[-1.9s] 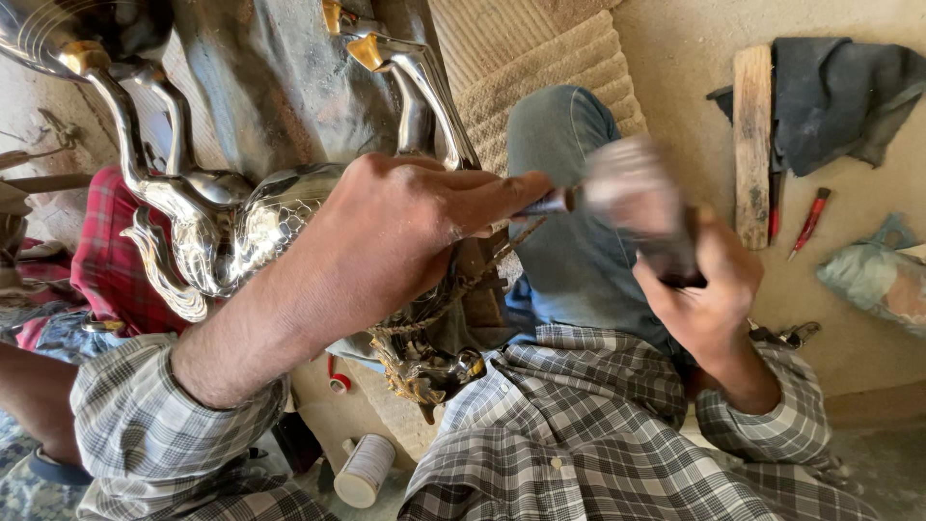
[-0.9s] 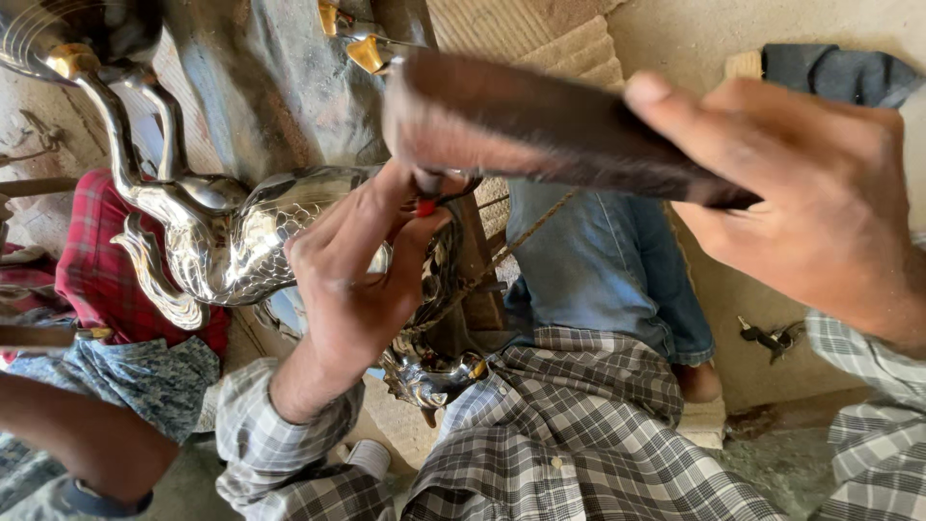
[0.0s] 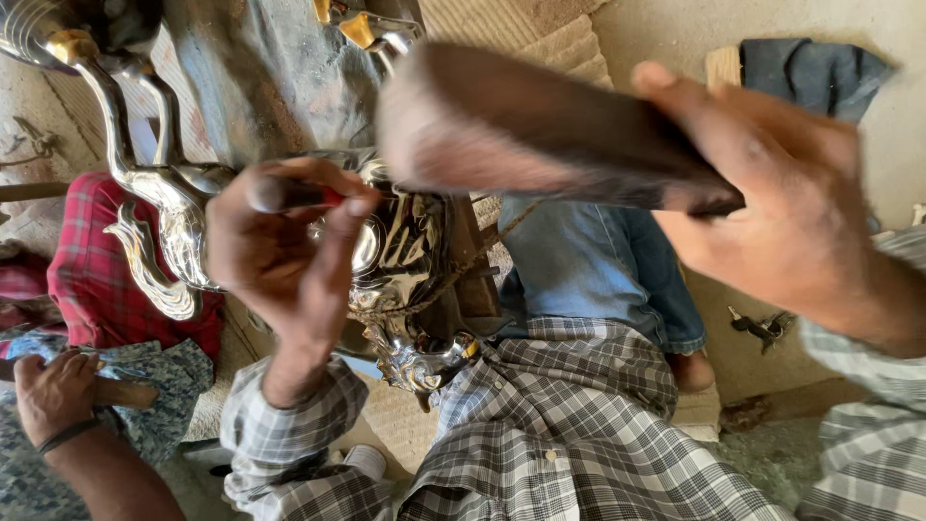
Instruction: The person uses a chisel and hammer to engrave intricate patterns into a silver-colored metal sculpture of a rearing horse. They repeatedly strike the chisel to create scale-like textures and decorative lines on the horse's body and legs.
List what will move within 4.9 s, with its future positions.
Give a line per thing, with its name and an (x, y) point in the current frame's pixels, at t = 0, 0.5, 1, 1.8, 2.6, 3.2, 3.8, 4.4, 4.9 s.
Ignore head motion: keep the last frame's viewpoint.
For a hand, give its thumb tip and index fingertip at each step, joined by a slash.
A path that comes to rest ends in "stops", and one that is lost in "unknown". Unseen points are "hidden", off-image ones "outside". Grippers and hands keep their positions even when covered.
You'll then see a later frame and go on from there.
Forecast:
red-banded metal chisel: (311, 195) (465, 177) (490, 189) (509, 252) (512, 238) (458, 207) (382, 224) (380, 197) (378, 172)
dark wooden mallet block: (550, 139) (703, 152) (739, 210) (682, 251) (615, 235) (652, 177) (523, 76) (492, 189) (616, 187)
left hand: (359, 197)/(324, 182) (449, 170)/(473, 145) (473, 197)/(520, 160) (469, 240)/(548, 236) (464, 233)/(547, 223) (426, 194)/(471, 165) (394, 215)/(392, 203) (401, 249)/(315, 228) (390, 179)/(357, 153)
right hand: (656, 170)/(661, 84) (612, 266)/(646, 220) (633, 260)/(753, 229) (601, 279)/(711, 244) (603, 281)/(656, 249) (650, 229)/(742, 167) (649, 145)/(600, 69) (675, 137)/(512, 171) (618, 230)/(665, 172)

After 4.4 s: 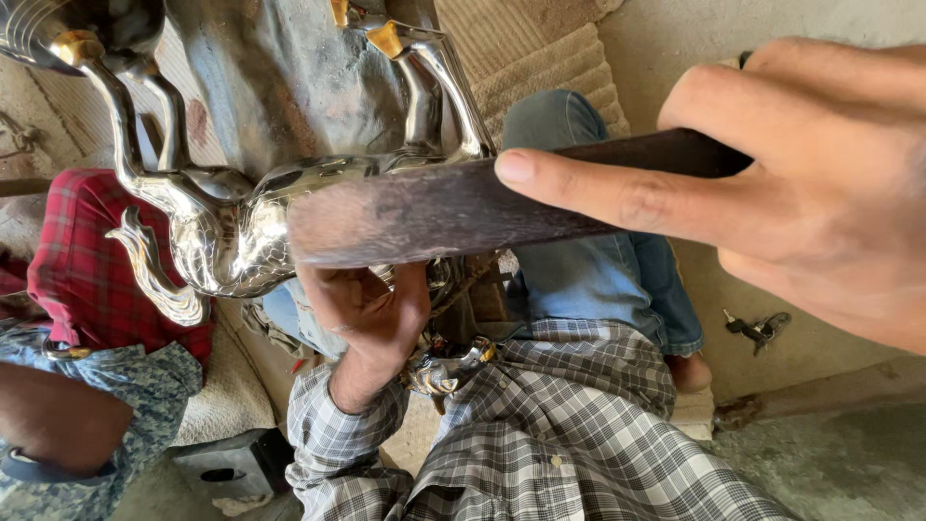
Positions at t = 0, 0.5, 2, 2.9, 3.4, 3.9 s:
red-banded metal chisel: (391, 203) (390, 178) (522, 179) (504, 203) (477, 186) (407, 193)
dark wooden mallet block: (506, 200) (621, 198) (661, 156) (799, 227) (698, 121) (556, 129)
left hand: (405, 255)/(322, 232) (401, 185)/(370, 159) (464, 193)/(523, 160) (469, 217)/(524, 178) (453, 198)/(481, 150) (419, 199)/(389, 145)
right hand: (688, 153)/(530, 183) (622, 241)/(671, 185) (643, 239)/(694, 175) (686, 238)/(846, 194) (668, 216)/(695, 169) (692, 157)/(640, 63)

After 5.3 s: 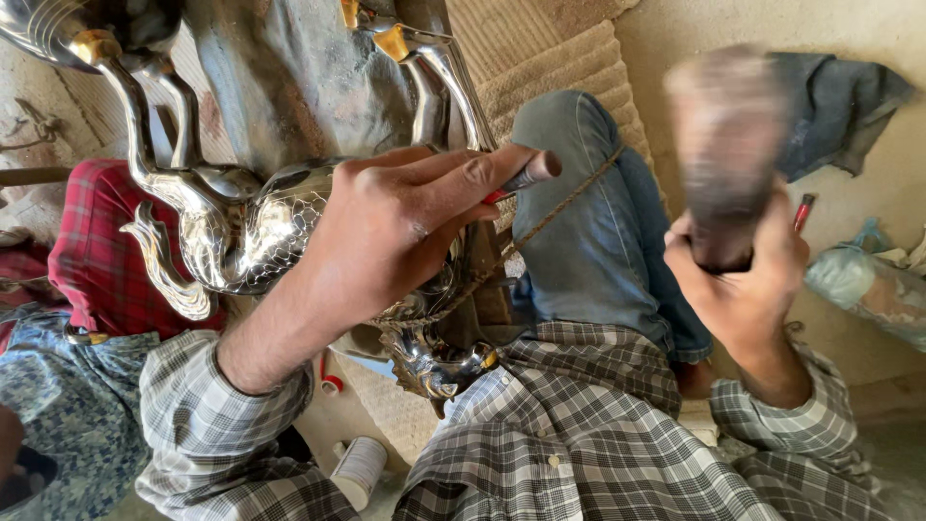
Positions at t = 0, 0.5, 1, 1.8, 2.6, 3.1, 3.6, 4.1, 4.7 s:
red-banded metal chisel: (506, 187) (533, 204) (541, 225) (416, 196) (479, 201) (514, 209) (539, 238) (495, 193) (442, 181)
dark wooden mallet block: (726, 159) (632, 212) (643, 234) (804, 99) (632, 161) (750, 151) (645, 234) (711, 227) (863, 119)
left hand: (490, 203)/(522, 158) (483, 203)/(551, 190) (495, 211)/(559, 205) (435, 206)/(399, 161) (470, 193)/(499, 158) (481, 213)/(538, 177) (482, 243)/(562, 222) (464, 199)/(513, 186) (453, 203)/(444, 140)
right hand: (676, 234)/(768, 169) (638, 264)/(679, 227) (619, 278)/(672, 241) (705, 186)/(741, 73) (711, 211)/(728, 132) (674, 241)/(701, 208) (658, 253)/(689, 242) (658, 259)/(722, 216) (734, 189)/(767, 110)

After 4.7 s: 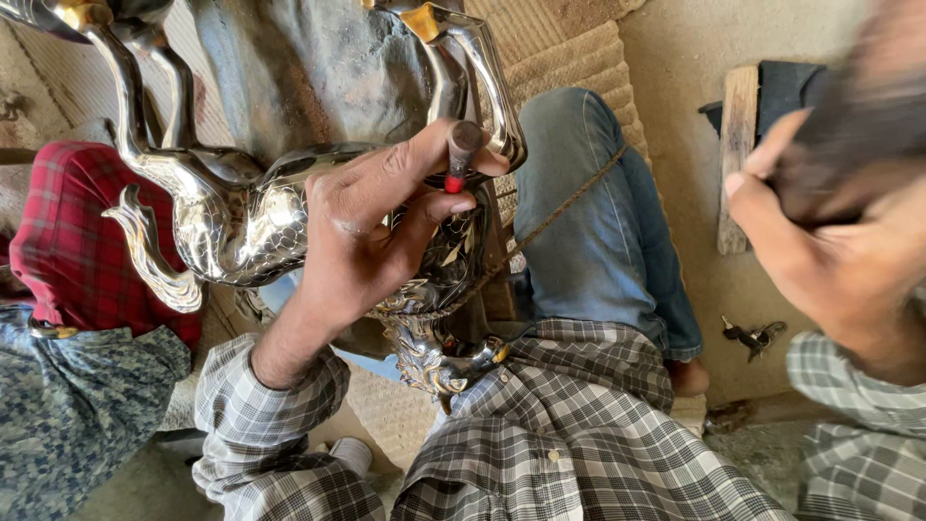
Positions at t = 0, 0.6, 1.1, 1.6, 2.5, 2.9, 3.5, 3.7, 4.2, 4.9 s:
red-banded metal chisel: (457, 168) (413, 180) hidden hidden (556, 204) (561, 237) (553, 248) (552, 246) (466, 146) (471, 176)
dark wooden mallet block: (861, 123) (845, 62) (476, 170) (492, 180) (680, 205) (747, 315) (674, 280) (663, 271) (705, 212) (655, 140)
left hand: (464, 192)/(465, 125) (429, 191)/(389, 132) (413, 223)/(337, 187) (411, 227)/(328, 211) (526, 220)/(598, 188) (542, 251)/(613, 233) (524, 237)/(600, 244) (524, 230)/(598, 241) (477, 168)/(466, 115) (473, 188)/(470, 148)
right hand: (734, 189)/(774, 111) (744, 133)/(745, 110) (675, 161)/(556, 145) (678, 167)/(543, 171) (597, 286)/(633, 263) (613, 298)/(721, 293) (614, 289)/(689, 297) (611, 295)/(686, 303) (650, 253)/(737, 220) (709, 225)/(751, 151)

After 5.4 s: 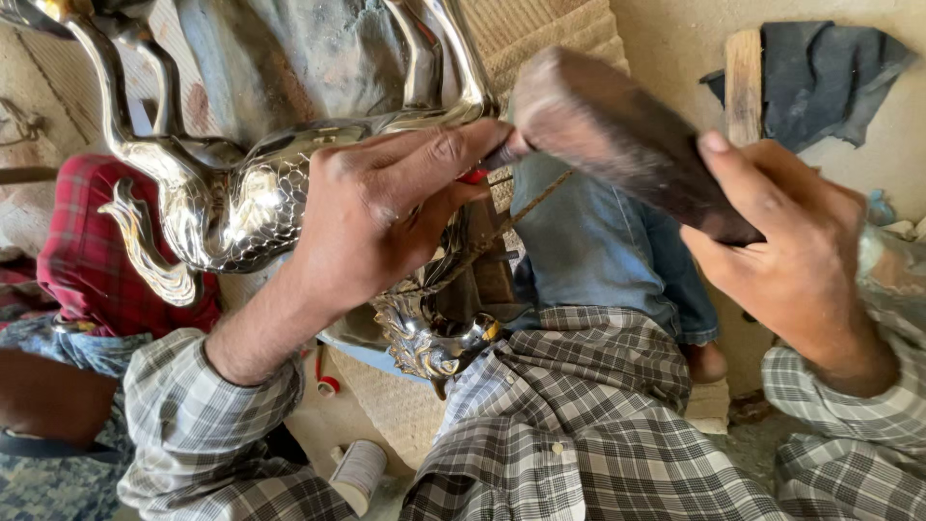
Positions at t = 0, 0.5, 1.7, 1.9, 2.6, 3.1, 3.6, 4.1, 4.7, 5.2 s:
red-banded metal chisel: (483, 168) (510, 186) (533, 209) (533, 212) (541, 218) (462, 184) (376, 228) (383, 221) (390, 213) (406, 226)
dark wooden mallet block: (634, 145) (715, 164) (675, 223) (765, 238) (690, 208) (625, 198) (568, 157) (504, 194) (495, 107) (506, 146)
left hand: (463, 173)/(497, 131) (476, 194)/(538, 161) (499, 236)/(571, 193) (490, 221)/(576, 198) (499, 221)/(556, 205) (447, 179)/(483, 161) (399, 230)/(346, 223) (401, 251)/(287, 244) (415, 223)/(367, 195) (421, 229)/(386, 212)
right hand: (684, 208)/(712, 147) (651, 241)/(735, 172) (631, 274)/(703, 228) (637, 274)/(757, 244) (618, 264)/(702, 200) (626, 259)/(681, 198) (674, 157)/(637, 152) (652, 177)/(549, 173) (687, 114)/(566, 72) (674, 165)/(580, 101)

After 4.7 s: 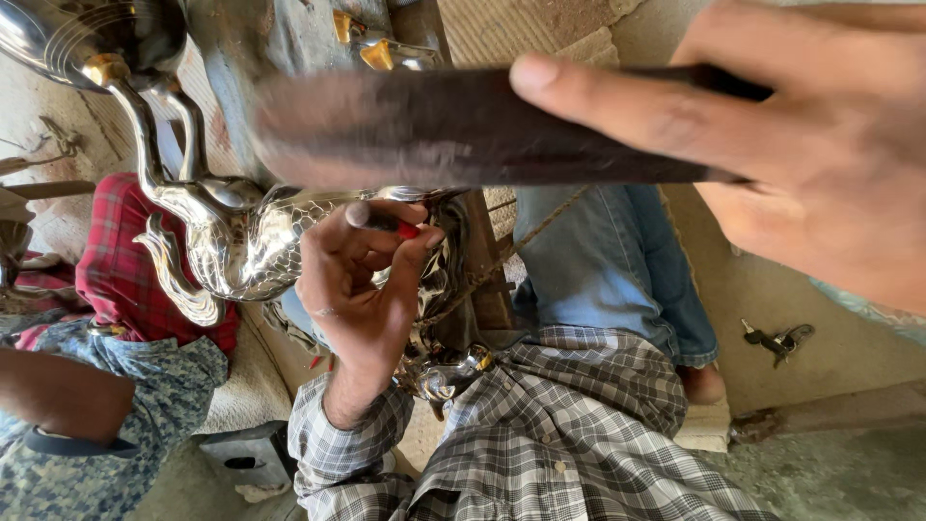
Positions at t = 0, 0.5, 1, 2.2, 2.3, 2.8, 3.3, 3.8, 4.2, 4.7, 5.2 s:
red-banded metal chisel: (394, 226) (409, 238) (431, 217) (527, 253) (533, 262) (544, 282) (548, 287) (544, 278) (382, 159) (479, 202) (520, 243)
dark wooden mallet block: (492, 127) (504, 166) (731, 78) (688, 264) (661, 271) (784, 375) (797, 373) (659, 291) (750, 262) (808, 217) (911, 302)
left hand: (418, 235)/(370, 208) (425, 240)/(389, 225) (444, 228)/(429, 187) (491, 255)/(549, 239) (490, 259)/(551, 248) (511, 277)/(567, 272) (512, 272)/(571, 275) (508, 256)/(580, 266) (409, 170)/(393, 134) (477, 218)/(502, 177) (501, 255)/(562, 229)
right hand: (691, 134)/(559, 97) (678, 185)/(574, 125) (736, 164)/(727, 57) (640, 284)/(680, 257) (633, 294)/(673, 271) (663, 279)/(704, 281) (689, 277)/(724, 272) (669, 285)/(733, 292) (633, 258)/(653, 251) (670, 276)/(728, 242) (763, 285)/(919, 268)

